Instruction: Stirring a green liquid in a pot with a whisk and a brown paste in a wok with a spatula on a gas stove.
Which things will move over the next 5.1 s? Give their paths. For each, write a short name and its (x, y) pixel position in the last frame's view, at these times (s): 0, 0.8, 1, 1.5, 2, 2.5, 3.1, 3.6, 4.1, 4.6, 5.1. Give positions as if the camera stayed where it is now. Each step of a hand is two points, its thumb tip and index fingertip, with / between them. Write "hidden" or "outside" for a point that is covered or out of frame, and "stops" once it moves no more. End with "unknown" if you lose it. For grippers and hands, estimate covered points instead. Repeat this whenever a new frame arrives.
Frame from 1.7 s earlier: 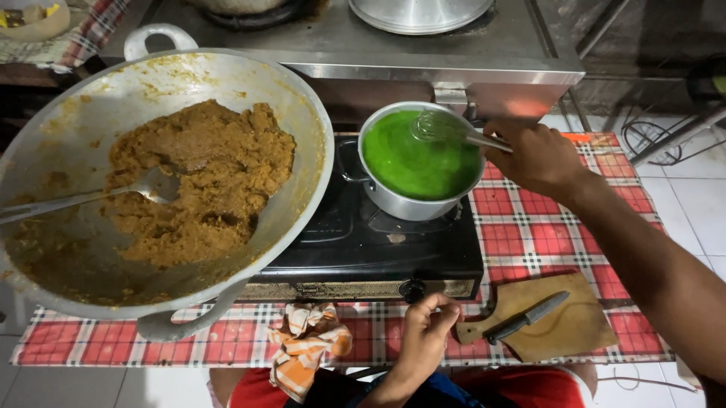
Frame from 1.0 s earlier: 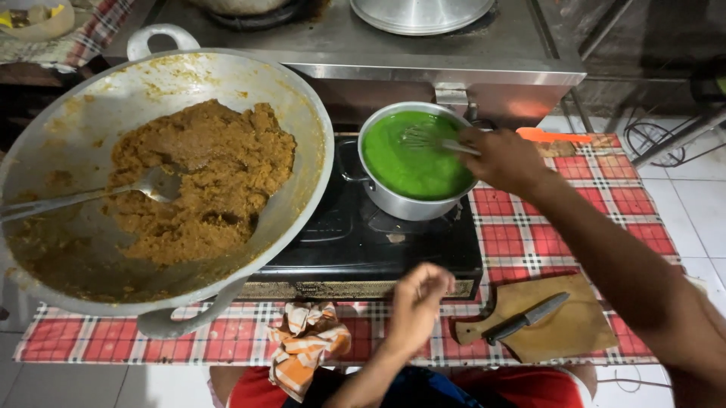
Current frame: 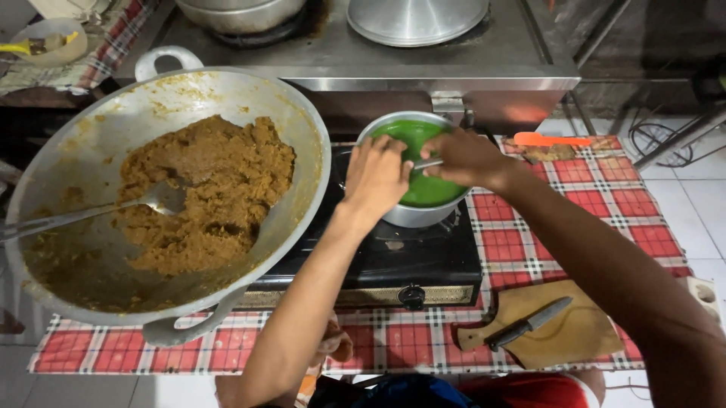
metal wire whisk: (415, 165) (412, 153) (428, 177) (469, 142) (469, 127) (480, 128) (476, 136) (463, 150) (468, 147) (465, 143) (456, 157)
left hand: (409, 168)/(405, 154) (422, 250)/(426, 248) (421, 253)/(425, 252) (424, 257)/(427, 259) (423, 259)/(425, 260) (422, 260)/(422, 260) (422, 260)/(422, 261) (420, 262)/(423, 263) (423, 262)/(425, 259) (426, 263)/(429, 265) (424, 257)/(428, 259)
right hand: (426, 174)/(425, 168) (425, 159)/(430, 151) (446, 177)/(441, 173) (495, 149)/(495, 139) (499, 150)/(504, 128) (503, 160)/(500, 137) (497, 171)/(498, 155) (488, 181)/(490, 167) (490, 180)/(496, 165) (490, 179)/(493, 156) (480, 177)/(478, 154)

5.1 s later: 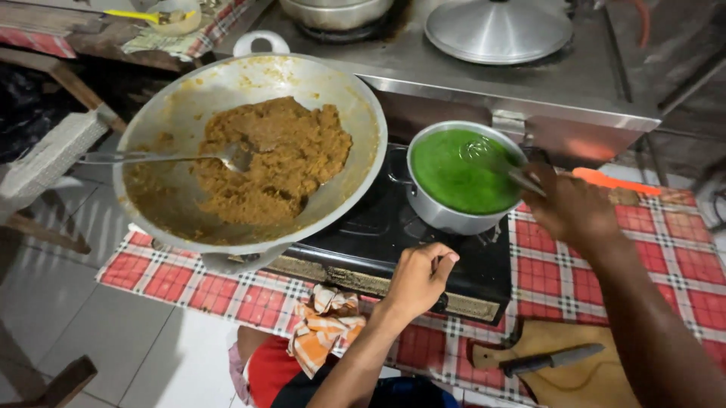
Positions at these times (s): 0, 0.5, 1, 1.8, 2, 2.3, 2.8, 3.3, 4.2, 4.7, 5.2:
metal wire whisk: (505, 169) (508, 161) (504, 157) (484, 175) (493, 188) (505, 197) (506, 188) (474, 166) (489, 170) (548, 124) (491, 172)
left hand: (453, 256)/(456, 260) (444, 257)/(449, 259) (444, 257)/(449, 260) (440, 257)/(446, 266) (443, 258)/(448, 265) (442, 258)/(448, 267) (442, 260)/(447, 268) (439, 262)/(443, 268) (441, 259)/(449, 263) (441, 262)/(445, 269) (436, 263)/(441, 269)
right hand: (525, 192)/(527, 171) (523, 178)/(522, 161) (521, 170)/(520, 163) (507, 190)/(503, 175) (519, 201)/(514, 193) (530, 207)/(522, 194) (527, 200)/(523, 194) (485, 178)/(477, 170) (508, 189)/(520, 176) (579, 148)/(563, 123) (513, 200)/(498, 165)

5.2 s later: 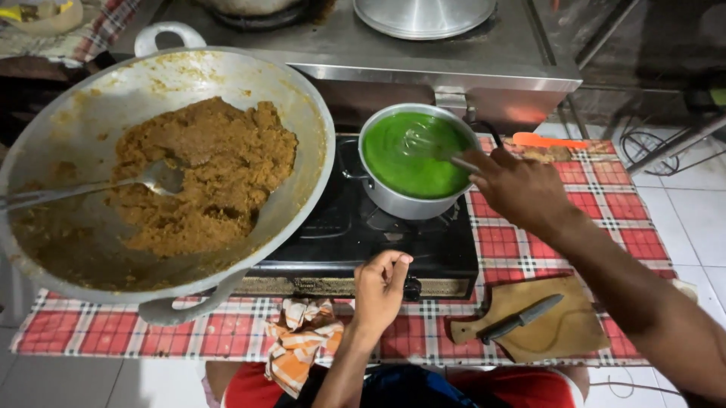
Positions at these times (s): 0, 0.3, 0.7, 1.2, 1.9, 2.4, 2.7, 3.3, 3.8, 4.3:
metal wire whisk: (446, 155) (486, 114) (454, 162) (451, 167) (473, 172) (482, 181) (472, 189) (472, 199) (472, 200) (418, 213)
left hand: (406, 257)/(412, 262) (405, 256)/(411, 257) (404, 257)/(411, 260) (403, 256)/(410, 259) (400, 253)/(407, 256) (404, 253)/(410, 257) (422, 256)/(426, 260) (423, 257)/(426, 261) (424, 257)/(429, 262) (432, 247)/(438, 240)
right hand: (470, 181)/(452, 147) (515, 143)/(514, 130) (475, 187)/(468, 163) (471, 198)/(470, 174) (487, 210)/(494, 186) (492, 221)/(503, 197) (477, 230)/(488, 210) (475, 242)/(485, 220) (470, 245)/(479, 226) (426, 273)/(425, 257)

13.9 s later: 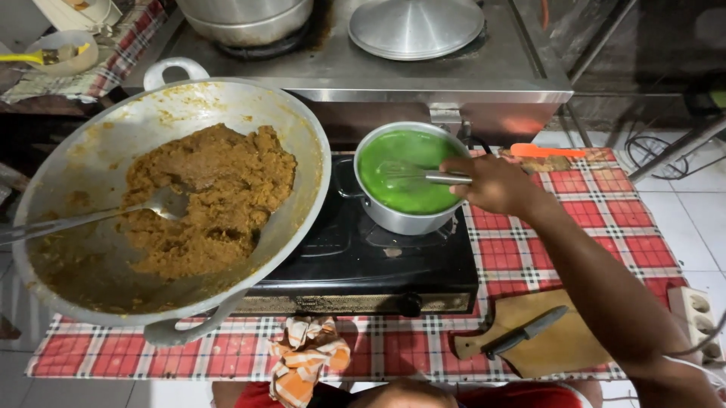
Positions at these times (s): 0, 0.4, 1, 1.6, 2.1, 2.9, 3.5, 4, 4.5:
metal wire whisk: (425, 175) (464, 148) (444, 185) (448, 182) (473, 154) (462, 186) (455, 193) (461, 202) (460, 205)
right hand: (459, 187)/(439, 172) (505, 179)/(488, 145) (467, 212)/(460, 189) (474, 208)/(466, 191) (491, 202)/(499, 185) (480, 224)/(485, 203) (473, 231)/(470, 218) (475, 245)/(476, 222) (474, 246)/(476, 226)

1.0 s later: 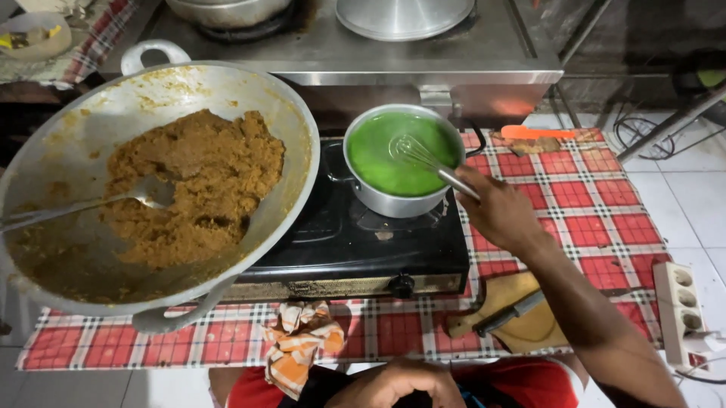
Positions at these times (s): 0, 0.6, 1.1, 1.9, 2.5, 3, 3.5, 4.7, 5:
metal wire whisk: (437, 168) (441, 165) (466, 135) (454, 169) (448, 176) (453, 185) (453, 187) stops
left hand: outside (438, 404)/(460, 403) (418, 392)/(463, 396) (404, 313)/(402, 324) (403, 302)/(388, 297) (405, 301)/(392, 308) (410, 306)/(412, 326) (410, 297)/(421, 310) (410, 291)/(426, 304)
right hand: (460, 195)/(453, 172) (466, 190)/(459, 174) (483, 183)/(491, 165) (472, 206)/(478, 185) (466, 214)/(462, 201) (468, 227)/(469, 204) stops

